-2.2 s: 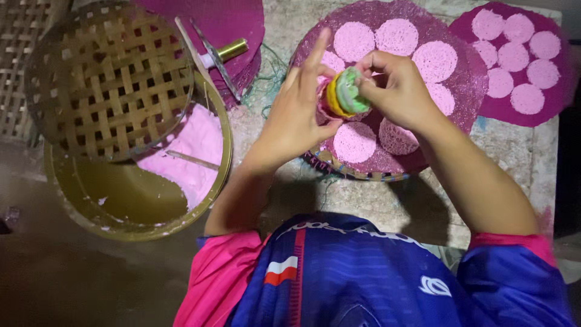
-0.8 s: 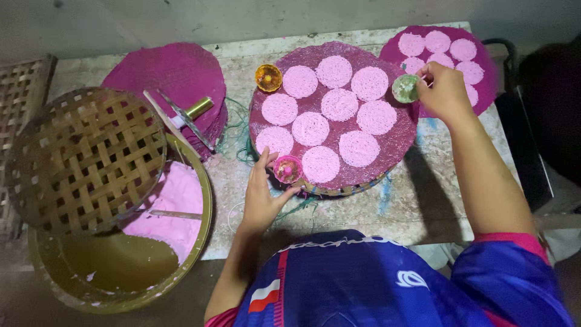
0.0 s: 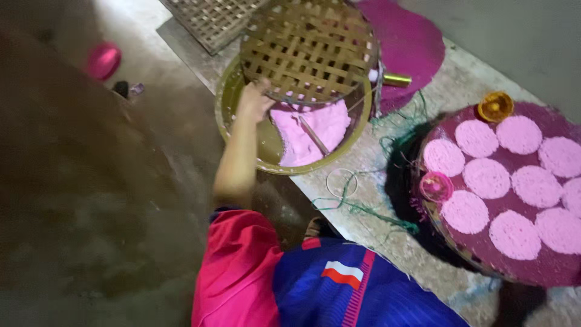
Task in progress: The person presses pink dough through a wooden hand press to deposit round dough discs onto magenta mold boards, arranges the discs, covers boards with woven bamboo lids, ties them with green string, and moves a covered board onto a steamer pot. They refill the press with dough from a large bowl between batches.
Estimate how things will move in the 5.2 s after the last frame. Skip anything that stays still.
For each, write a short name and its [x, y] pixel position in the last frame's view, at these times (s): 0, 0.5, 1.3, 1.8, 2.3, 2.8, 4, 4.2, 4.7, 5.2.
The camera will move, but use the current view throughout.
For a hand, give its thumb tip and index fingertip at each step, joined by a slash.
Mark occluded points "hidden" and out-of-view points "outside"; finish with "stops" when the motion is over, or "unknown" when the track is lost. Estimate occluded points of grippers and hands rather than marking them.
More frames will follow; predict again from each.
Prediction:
round woven bamboo tray: [309, 50] outside [530, 215] stops
magenta sheet with nine dough discs: outside outside outside outside outside outside outside outside [521, 197] [510, 200]
green string: [386, 182] [386, 182] [386, 182] [386, 182] [386, 182] [386, 182] [386, 182] [386, 182] [386, 182] [359, 222]
left hand: [273, 83]/[266, 74] [408, 111]/[421, 79] [412, 154]/[420, 130] [388, 140]/[392, 128] [434, 228]/[448, 211] outside outside outside [420, 130]/[420, 113] [373, 176]/[376, 168]
right hand: [476, 249]/[487, 232] outside [561, 292]/outside outside outside outside outside outside outside outside

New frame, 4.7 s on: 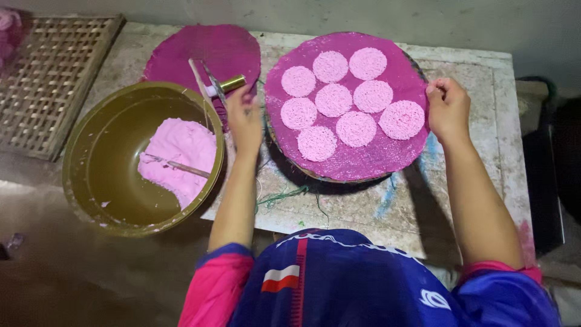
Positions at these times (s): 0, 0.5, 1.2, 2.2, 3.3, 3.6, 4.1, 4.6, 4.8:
round woven bamboo tray: [350, 179] [350, 179] [350, 179] [510, 95] outside outside outside outside outside
magenta sheet with nine dough discs: [347, 104] [343, 111] [321, 110] [341, 110] outside outside outside outside outside
stack of bamboo trays with dough discs: [345, 183] [345, 183] [345, 183] [314, 189] outside outside outside outside outside
green string: [280, 195] [280, 200] [229, 141] [520, 26] outside outside outside outside outside
left hand: [257, 103]/[249, 92] [267, 159]/[265, 151] [166, 121]/[166, 104] [228, 28]/outside outside outside outside outside [538, 48]/[554, 12]
right hand: [431, 88]/[430, 89] [426, 105]/[430, 103] [414, 117]/[416, 111] [464, 11]/outside unknown

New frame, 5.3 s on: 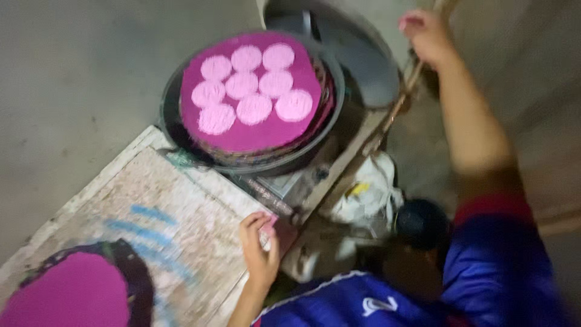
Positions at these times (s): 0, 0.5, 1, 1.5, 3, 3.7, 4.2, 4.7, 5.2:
metal pot lid: [350, 50] [319, 60] [303, 26] [252, 63] [234, 83] [253, 74] hidden hidden hidden
left hand: [272, 231]/[267, 220] [311, 170]/[310, 153] [326, 133]/[322, 104] [267, 130]/[241, 110] [234, 233]/[211, 234] outside outside outside outside
right hand: [402, 26]/[399, 23] [320, 13]/[315, 23] outside [197, 7]/[210, 9] [225, 68]/[215, 48] [296, 92]/[288, 79] [173, 243]/[159, 238] outside outside

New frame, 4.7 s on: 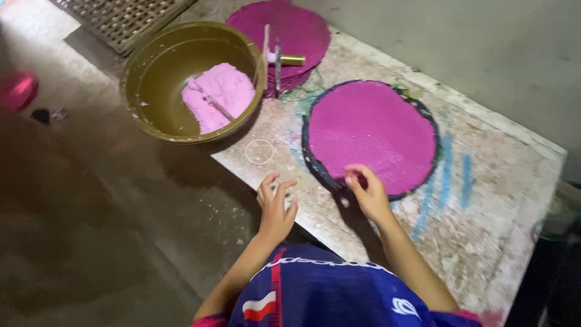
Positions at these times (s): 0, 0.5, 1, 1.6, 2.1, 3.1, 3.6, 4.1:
wooden hand press with brass cylinder: [275, 59] [279, 61] [327, 52] [372, 176] [361, 148] [403, 191] [466, 244] [471, 236]
stained round magenta sheet: [280, 35] [280, 35] [280, 35] [280, 35] [278, 42] [296, 19] [381, 144] [379, 141]
left hand: [296, 201]/[294, 184] [216, 146]/[219, 135] [260, 58]/[268, 49] [267, 81]/[268, 70] [326, 95]/[321, 75] outside [357, 193]/[373, 190] [313, 175]/[317, 154]
right hand: [348, 177]/[346, 169] [284, 86]/[299, 69] [324, 98]/[340, 88] [351, 217]/[368, 213] [341, 190]/[360, 182] [368, 225]/[383, 223] [416, 270]/[429, 270] [423, 259]/[440, 253]

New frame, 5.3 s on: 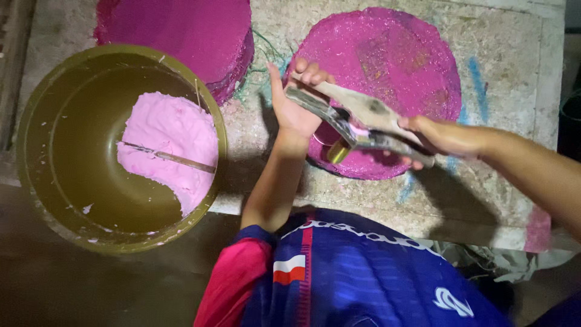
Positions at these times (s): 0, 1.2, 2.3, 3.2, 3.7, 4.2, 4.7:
wooden hand press with brass cylinder: [363, 120] [332, 113] [368, 86] [457, 120] [374, 148] [292, 295] [99, 190]
thin white ring mold: [327, 133] [327, 133] [329, 128] [328, 127] [326, 74] stops
left hand: [263, 63]/[298, 67] [249, 71]/[269, 85] [306, 105]/[311, 96] [331, 151]/[319, 100] [357, 175]/[369, 139] [278, 270]/[285, 253] [119, 192]/[142, 190]
right hand: [397, 119]/[395, 153] [361, 114]/[365, 125] [398, 99]/[395, 121] [471, 154]/[432, 165] [407, 194]/[409, 175] [339, 301]/[342, 251] [219, 138]/[197, 139]

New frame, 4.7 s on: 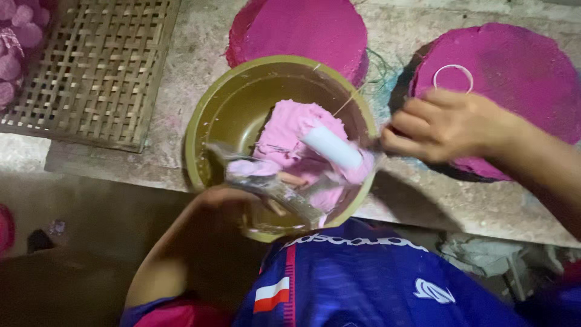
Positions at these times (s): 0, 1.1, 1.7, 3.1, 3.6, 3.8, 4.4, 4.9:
wooden hand press with brass cylinder: [272, 182] [233, 143] [244, 143] [292, 143] [278, 125] [284, 126] [277, 123] [269, 110]
thin dough knife: [290, 177] [332, 199] [319, 196] [340, 159] [330, 144] [330, 140] [323, 133] [288, 95]
left hand: [281, 186]/[294, 186] [255, 143]/[245, 131] [267, 142]/[253, 127] [306, 149]/[303, 102] [291, 125]/[280, 97] [300, 129]/[295, 85] [297, 126]/[283, 73] [276, 98]/[254, 60]
right hand: [403, 131]/[385, 131] [356, 207]/[364, 201] [346, 205]/[349, 202] [425, 187]/[394, 155] [406, 184]/[385, 147] [395, 171]/[364, 137] [391, 170]/[367, 136] [340, 150]/[329, 114]

